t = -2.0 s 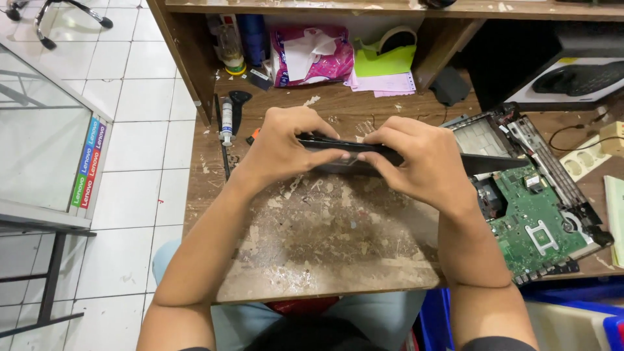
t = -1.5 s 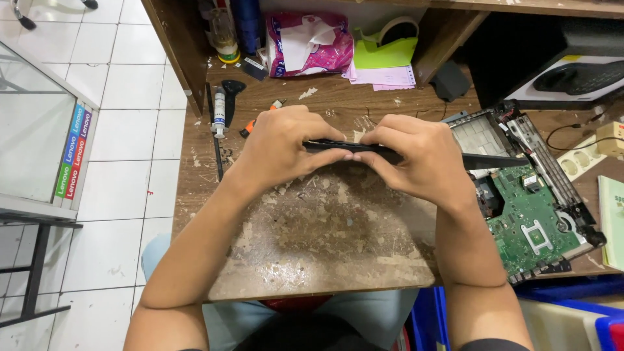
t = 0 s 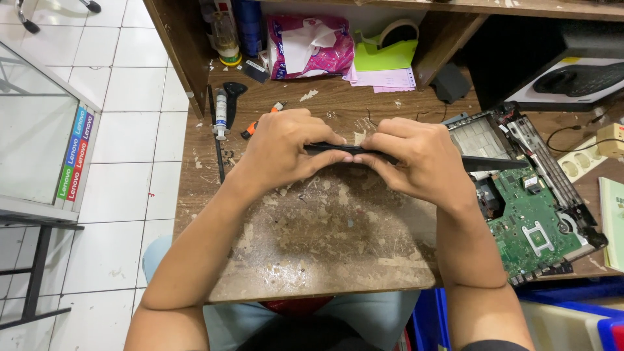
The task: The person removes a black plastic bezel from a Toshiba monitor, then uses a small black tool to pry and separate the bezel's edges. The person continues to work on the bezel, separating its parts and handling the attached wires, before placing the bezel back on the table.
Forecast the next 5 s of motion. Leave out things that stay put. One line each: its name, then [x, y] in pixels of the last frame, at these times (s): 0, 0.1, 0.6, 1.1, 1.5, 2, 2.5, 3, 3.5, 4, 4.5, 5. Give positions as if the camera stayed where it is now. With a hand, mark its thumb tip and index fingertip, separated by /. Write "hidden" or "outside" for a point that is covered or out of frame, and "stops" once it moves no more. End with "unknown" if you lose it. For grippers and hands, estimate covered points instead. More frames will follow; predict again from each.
black Toshiba laptop screen assembly: [400, 157] [400, 157] [398, 156] [398, 153] [381, 156] [384, 164] [394, 165] [392, 168] [388, 171] [380, 173] [378, 177] [381, 172]
left hand: [348, 156]/[341, 147] [349, 156]/[341, 146] [349, 156]/[340, 146] [339, 146]/[339, 127] [343, 147]/[338, 119] [365, 173]/[363, 151] [367, 174]/[365, 155] [369, 174]/[371, 160] [370, 177]/[373, 165] [369, 184]/[375, 172] [369, 185]/[375, 179] [370, 178]/[375, 171]
right hand: [360, 153]/[364, 152] [359, 153]/[364, 153] [357, 155]/[366, 148] [357, 147]/[365, 142] [382, 149]/[387, 138] [372, 163]/[377, 155] [372, 165]/[377, 156] [372, 166]/[376, 159] [370, 167]/[373, 163] [371, 169]/[375, 166] [373, 174]/[376, 174] [372, 169]/[374, 167]

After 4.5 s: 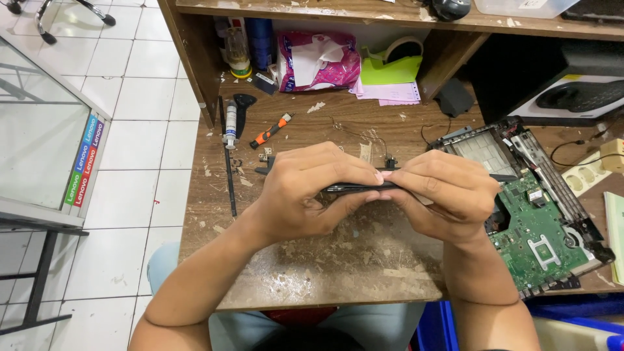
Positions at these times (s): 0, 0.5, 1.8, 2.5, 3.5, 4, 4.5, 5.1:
black Toshiba laptop screen assembly: [386, 183] [389, 179] [380, 164] [370, 184] [373, 183] [374, 183] [374, 181] [376, 164]
left hand: [378, 190]/[384, 185] [379, 184]/[384, 178] [359, 170]/[355, 151] [378, 216]/[383, 195] [381, 219]/[388, 202] [381, 223]/[387, 207] [386, 220]/[389, 203] [365, 177]/[353, 152]
right hand: [382, 181]/[385, 181] [380, 176]/[382, 174] [411, 169]/[415, 156] [406, 217]/[406, 195] [408, 220]/[406, 198] [410, 222]/[406, 203] [400, 217]/[408, 203] [461, 182]/[461, 170]

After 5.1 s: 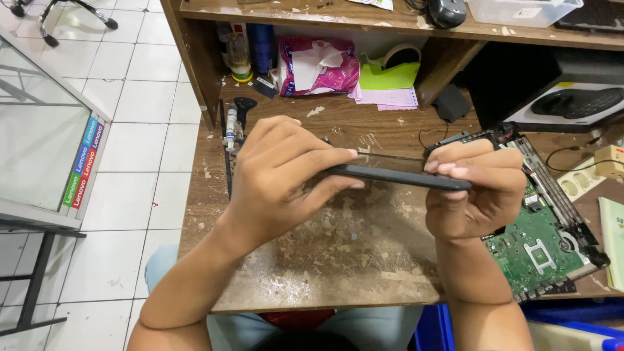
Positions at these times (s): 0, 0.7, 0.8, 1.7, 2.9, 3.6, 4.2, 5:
black Toshiba laptop screen assembly: [375, 170] [370, 178] [371, 177] [365, 187] [372, 163] [381, 162] [392, 168] [391, 162]
left hand: [364, 182]/[353, 158] [374, 178]/[368, 166] [375, 180]/[369, 166] [376, 190]/[372, 180] [333, 160]/[317, 114] [360, 167]/[344, 148] [368, 180]/[360, 162] [359, 179]/[351, 161]
right hand: [458, 189]/[459, 176] [388, 193]/[399, 181] [387, 192]/[401, 180] [391, 203]/[401, 189] [435, 172]/[446, 163] [434, 162]/[445, 159] [415, 173]/[419, 163] [427, 160]/[434, 154]

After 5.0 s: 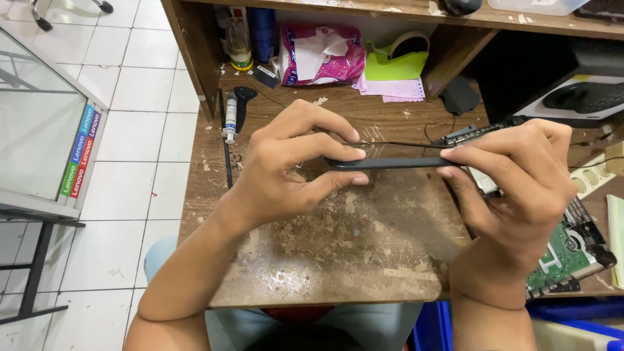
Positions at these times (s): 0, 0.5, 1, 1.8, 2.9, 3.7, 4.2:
black Toshiba laptop screen assembly: [402, 160] [415, 155] [411, 161] [374, 175] [364, 191] [360, 197] [363, 200]
left hand: [368, 178]/[359, 159] [388, 190]/[380, 176] [366, 188]/[367, 147] [311, 148]/[303, 140] [316, 133]/[313, 113] [308, 123]/[303, 123] [304, 140]/[301, 137]
right hand: [440, 158]/[447, 152] [391, 175]/[406, 168] [374, 192]/[389, 190] [343, 232]/[341, 231] [328, 272]/[330, 265] [305, 295]/[323, 271] [325, 285]/[328, 280]

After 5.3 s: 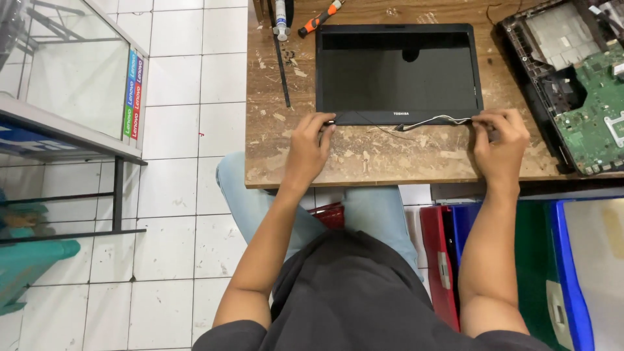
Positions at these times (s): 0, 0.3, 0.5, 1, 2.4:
left hand: [332, 125]/[335, 116] [340, 129]/[339, 119] [340, 126]/[341, 119] [344, 132]/[342, 116] [350, 136]/[346, 113]
right hand: [478, 117]/[472, 118] [468, 119]/[473, 116] [475, 115]/[475, 114] [464, 118]/[465, 112] [469, 124]/[480, 104]

